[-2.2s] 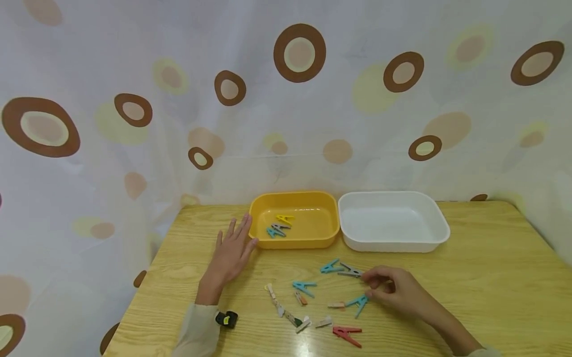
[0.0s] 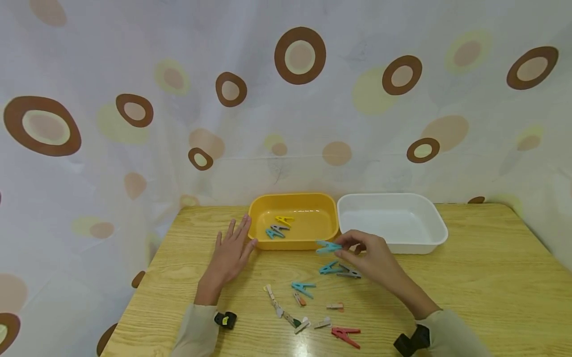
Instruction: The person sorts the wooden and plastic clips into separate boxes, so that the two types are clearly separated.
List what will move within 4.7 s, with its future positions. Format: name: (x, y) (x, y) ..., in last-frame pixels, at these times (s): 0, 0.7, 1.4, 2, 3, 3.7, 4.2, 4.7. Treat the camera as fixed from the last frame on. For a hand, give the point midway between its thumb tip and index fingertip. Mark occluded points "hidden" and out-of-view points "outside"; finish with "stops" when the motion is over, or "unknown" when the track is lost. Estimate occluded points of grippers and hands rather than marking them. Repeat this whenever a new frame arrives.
blue plastic clothespin: (328, 247) (294, 225) (274, 211) (273, 211) (267, 223) stops
right hand: (339, 246) (305, 224) (286, 210) (283, 208) (275, 209) (281, 212) (290, 219) (304, 231)

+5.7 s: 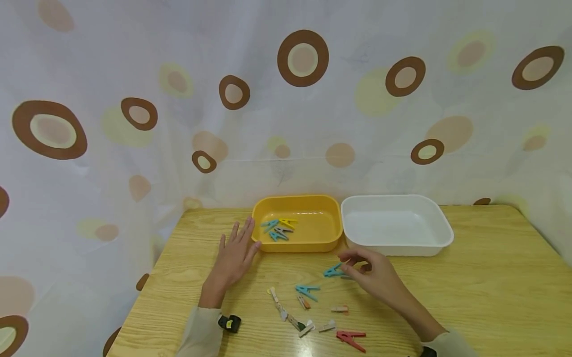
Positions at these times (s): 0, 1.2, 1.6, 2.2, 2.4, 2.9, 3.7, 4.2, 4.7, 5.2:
gray plastic clothespin: hidden (354, 274) (355, 275) (353, 270) (350, 269) (341, 258) (317, 225) (304, 214) (296, 209) (294, 210)
right hand: (343, 258) (361, 272) (364, 273) (362, 268) (359, 267) (351, 257) (328, 225) (315, 215) (306, 209) (304, 210)

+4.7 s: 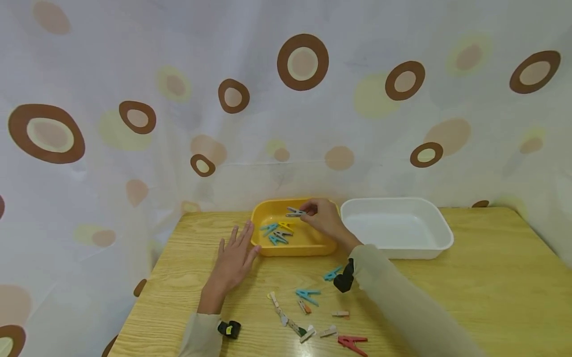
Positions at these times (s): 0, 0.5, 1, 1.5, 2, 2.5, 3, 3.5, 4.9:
right hand: (306, 212) (304, 213) (301, 215) (303, 213) (305, 211) (312, 218) (321, 232) (334, 249) (344, 270)

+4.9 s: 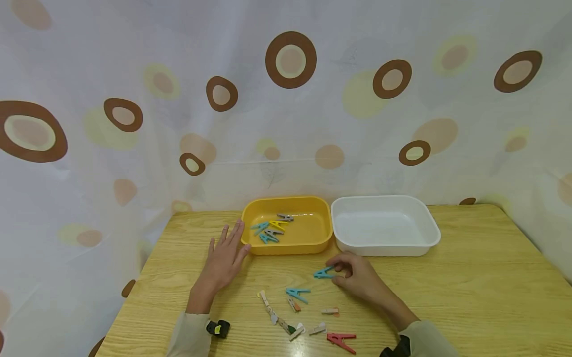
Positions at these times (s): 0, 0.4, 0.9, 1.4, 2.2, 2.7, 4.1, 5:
blue plastic clothespin: (324, 273) (323, 273) (321, 271) (316, 259) (298, 234) (292, 230) (291, 241) (291, 241)
right hand: (334, 268) (334, 269) (332, 267) (328, 256) (309, 231) (302, 228) (302, 225) (312, 251)

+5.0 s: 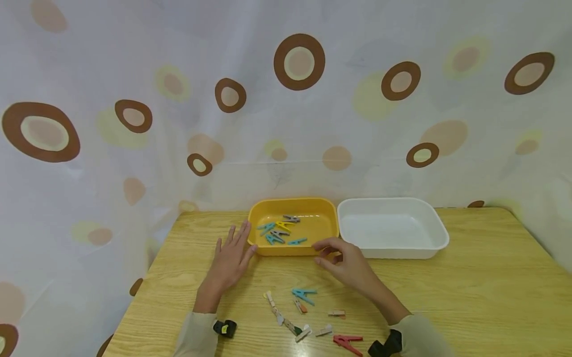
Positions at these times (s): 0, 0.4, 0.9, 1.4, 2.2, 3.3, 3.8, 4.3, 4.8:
blue plastic clothespin: (304, 295) (304, 295) (304, 295) (303, 294) (304, 293) (308, 268) (304, 245) (304, 231) (299, 226)
right hand: (318, 252) (319, 267) (314, 282) (313, 291) (315, 290) (321, 266) (318, 245) (316, 228) (311, 223)

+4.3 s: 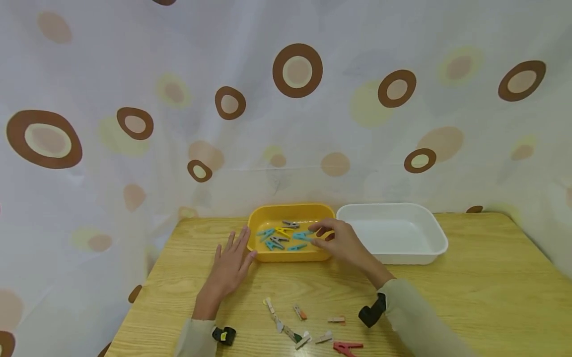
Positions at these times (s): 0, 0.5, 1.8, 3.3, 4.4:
right hand: (315, 233) (310, 228) (305, 230) (326, 246) (349, 321)

